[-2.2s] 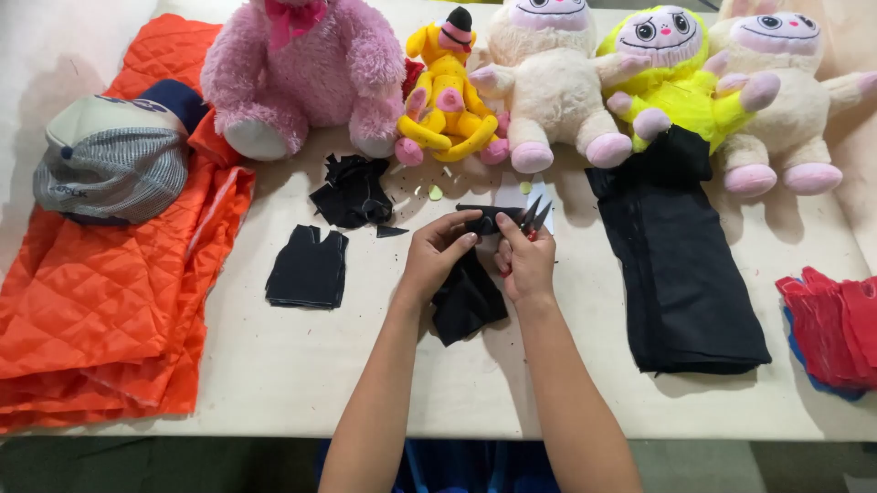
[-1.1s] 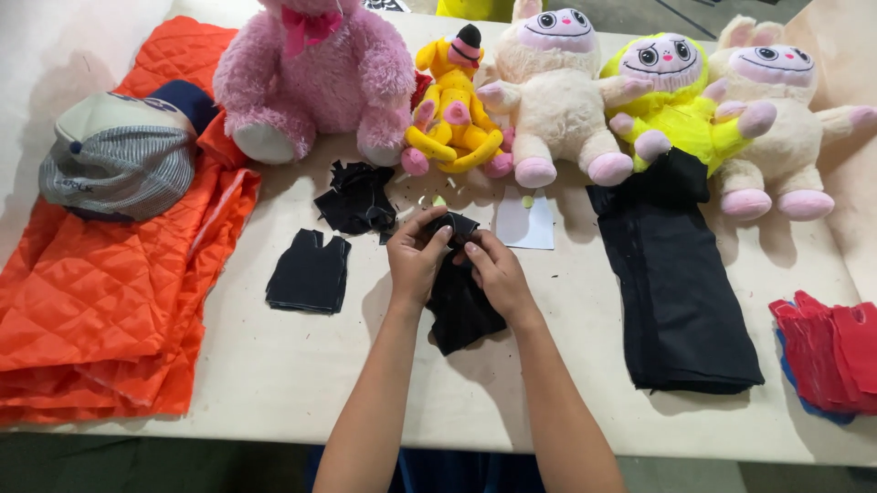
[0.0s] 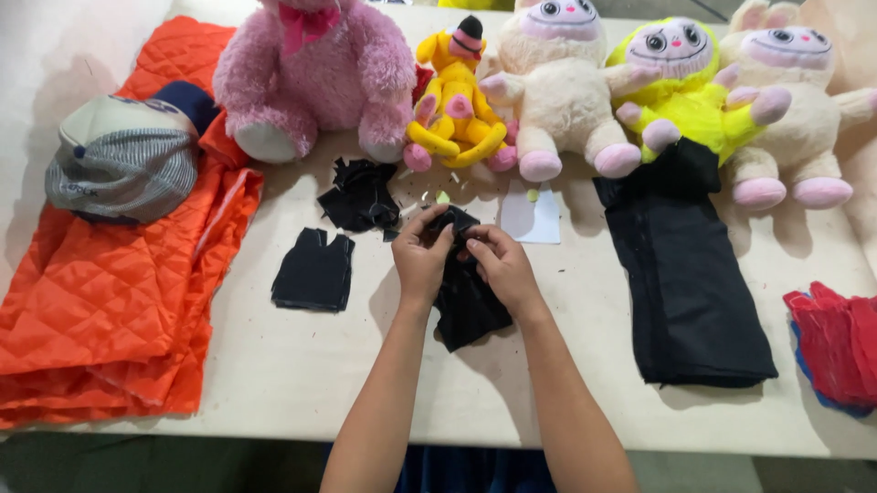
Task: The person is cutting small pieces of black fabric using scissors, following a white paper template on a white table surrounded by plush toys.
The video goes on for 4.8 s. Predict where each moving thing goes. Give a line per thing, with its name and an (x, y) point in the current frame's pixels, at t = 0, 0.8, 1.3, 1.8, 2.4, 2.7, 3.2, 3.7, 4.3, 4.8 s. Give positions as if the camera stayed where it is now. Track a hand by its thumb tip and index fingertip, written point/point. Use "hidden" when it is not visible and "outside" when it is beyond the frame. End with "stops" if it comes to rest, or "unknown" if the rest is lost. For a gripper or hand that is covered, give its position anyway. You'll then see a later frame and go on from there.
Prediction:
left hand: (452, 226)/(443, 204) (462, 231)/(451, 202) (460, 227)/(448, 197) (462, 227)/(452, 198) (466, 229)/(456, 200) (466, 230)/(455, 199) (467, 232)/(458, 201) (469, 235)/(461, 202) (470, 241)/(465, 205) (464, 250)/(462, 215)

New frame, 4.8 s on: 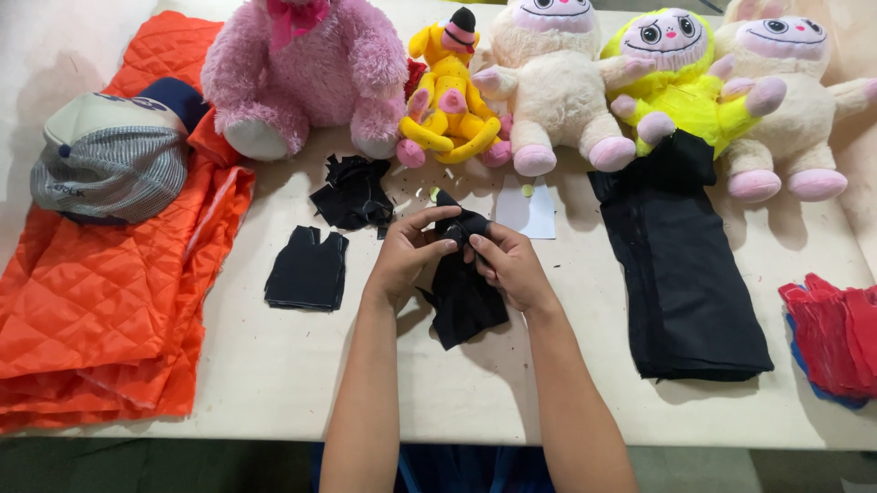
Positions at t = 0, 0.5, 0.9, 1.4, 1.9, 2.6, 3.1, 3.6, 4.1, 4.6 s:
small black vest-shaped fabric piece: (463, 229) (463, 238) (463, 242) (466, 242) (465, 244) (463, 249) (492, 227) (494, 227) (471, 232) (464, 250)
red-handled snip scissors: hidden hidden hidden hidden hidden (499, 237) (529, 220) (529, 224) (518, 237) (509, 233)
left hand: (458, 245)/(456, 209) (455, 256)/(461, 219) (452, 265)/(461, 229) (446, 274)/(462, 242) (449, 273)/(463, 235) (455, 263)/(465, 228) (414, 207)/(419, 199) (469, 230)/(458, 205) (452, 224)/(448, 216) (462, 229)/(461, 227)
right hand: (474, 237)/(464, 235) (471, 245)/(459, 242) (468, 252)/(457, 253) (469, 261)/(462, 263) (470, 259)/(463, 260) (480, 244)/(474, 234) (502, 218)/(503, 217) (499, 231)/(502, 223) (479, 246)/(500, 242) (480, 233)/(479, 230)

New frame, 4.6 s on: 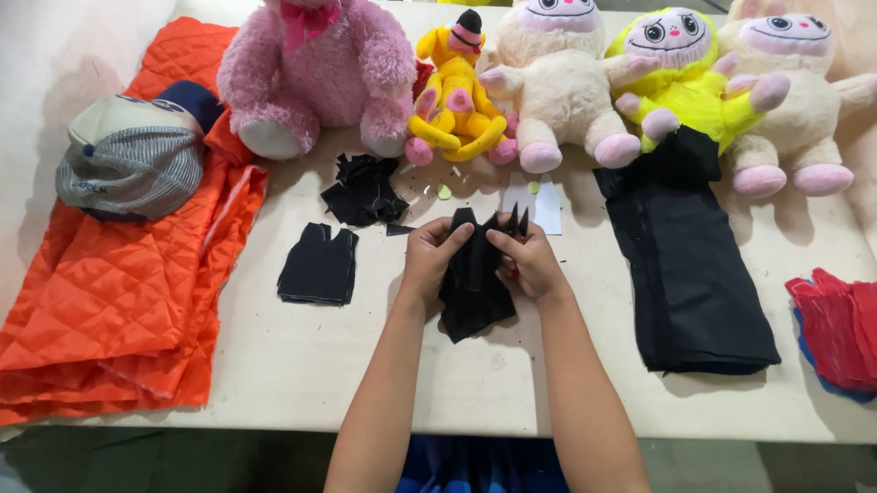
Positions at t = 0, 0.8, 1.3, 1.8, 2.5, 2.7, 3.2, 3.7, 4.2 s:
red-handled snip scissors: (517, 230) (519, 227) (508, 231) (486, 236) stops
right hand: (488, 230)/(488, 227) (485, 230)/(486, 223) (515, 211)/(492, 217) (489, 231)/(480, 243) stops

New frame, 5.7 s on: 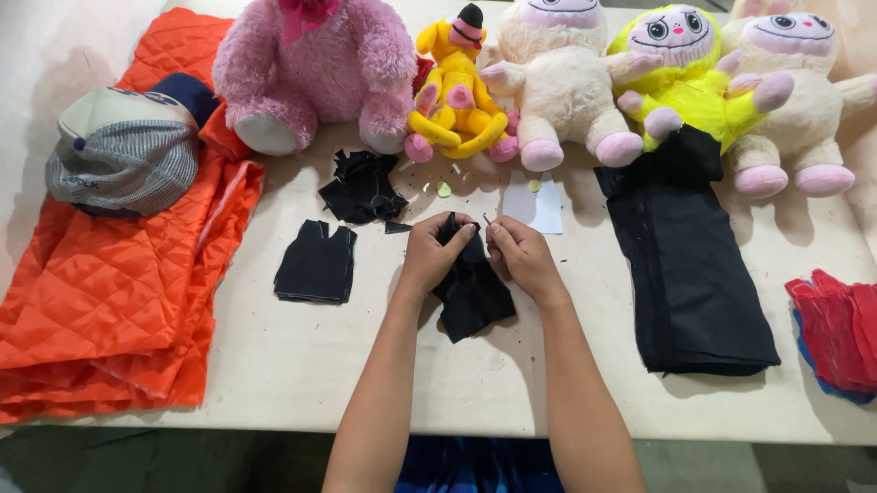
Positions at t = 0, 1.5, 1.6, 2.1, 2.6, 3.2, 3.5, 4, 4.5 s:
red-handled snip scissors: (491, 230) (503, 230) (503, 229) (502, 225) (509, 224) (508, 221) (484, 221) stops
left hand: (471, 225)/(474, 223) (476, 225)/(475, 220) (477, 221)/(478, 219) (449, 201)/(480, 213) (462, 215)/(463, 212) (462, 215)/(464, 208) (465, 216)/(469, 208) stops
right hand: (495, 225)/(483, 244) (481, 228)/(479, 222) (483, 233)/(481, 229) (483, 228)/(483, 225) (489, 225)/(490, 223) (510, 202)/(492, 204) (490, 216)/(483, 212) (489, 216)/(478, 217) (495, 212)/(483, 219)

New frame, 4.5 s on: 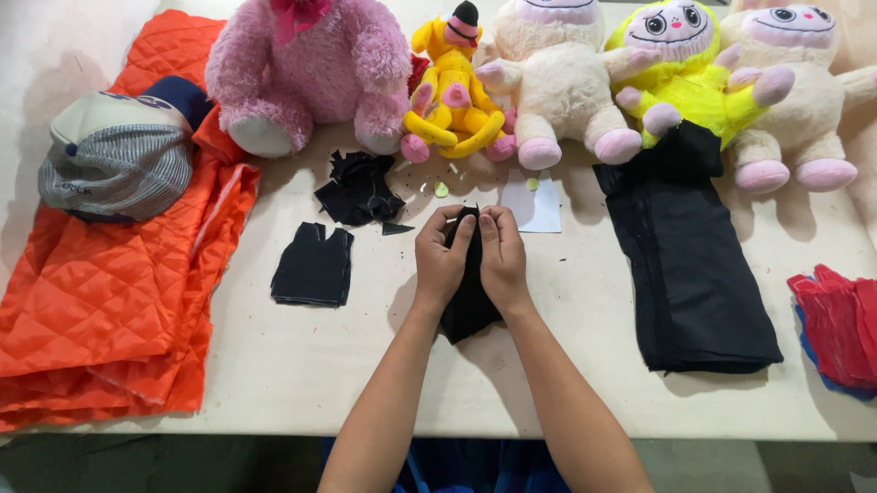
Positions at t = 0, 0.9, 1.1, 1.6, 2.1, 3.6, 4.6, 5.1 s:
red-handled snip scissors: (481, 222) (479, 225) (482, 223) (481, 223) (479, 223) (482, 226) (483, 227) (523, 220)
left hand: (464, 216)/(467, 214) (461, 215)/(464, 212) (462, 215)/(464, 213) (459, 214)/(464, 212) (459, 214)/(462, 211) (461, 215)/(465, 213) (461, 216)/(464, 213) (441, 204)/(474, 202)
right hand: (491, 213)/(479, 220) (487, 215)/(476, 220) (493, 215)/(479, 224) (492, 214)/(479, 224) (488, 215)/(476, 224) (490, 213)/(477, 223) (490, 212)/(477, 226) (501, 209)/(503, 217)

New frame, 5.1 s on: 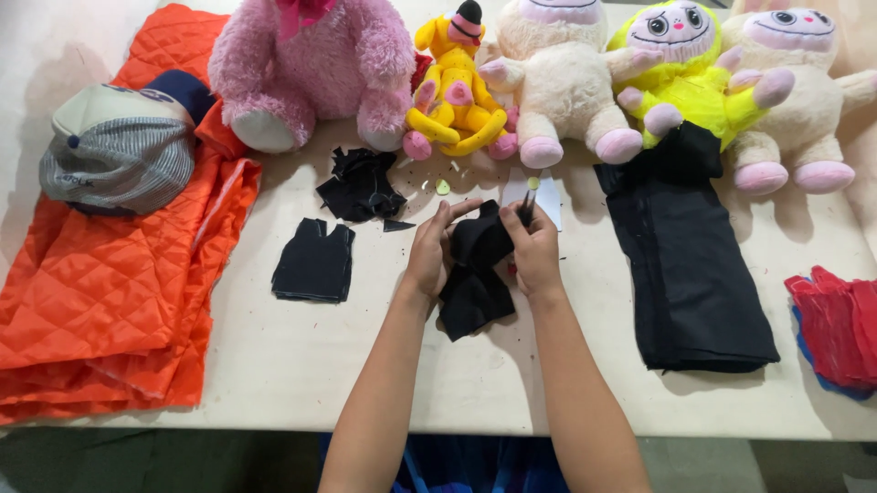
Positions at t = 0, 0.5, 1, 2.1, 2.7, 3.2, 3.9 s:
small black vest-shaped fabric piece: (481, 236) (494, 224) (497, 224) (476, 227) (466, 227) (466, 236) (399, 236)
red-handled snip scissors: (526, 216) (536, 226) (539, 226) (516, 221) (510, 221) (511, 221) (432, 238)
left hand: (444, 200)/(477, 198) (457, 214)/(462, 189) (461, 221)/(464, 190) (463, 214)/(473, 213) (445, 212)/(443, 200) (454, 215)/(463, 203) (389, 225)/(403, 204)
right hand: (504, 205)/(506, 213) (530, 186)/(520, 206) (533, 190)/(522, 208) (489, 209)/(489, 197) (486, 217)/(486, 214) (482, 224)/(478, 205) (402, 244)/(404, 210)

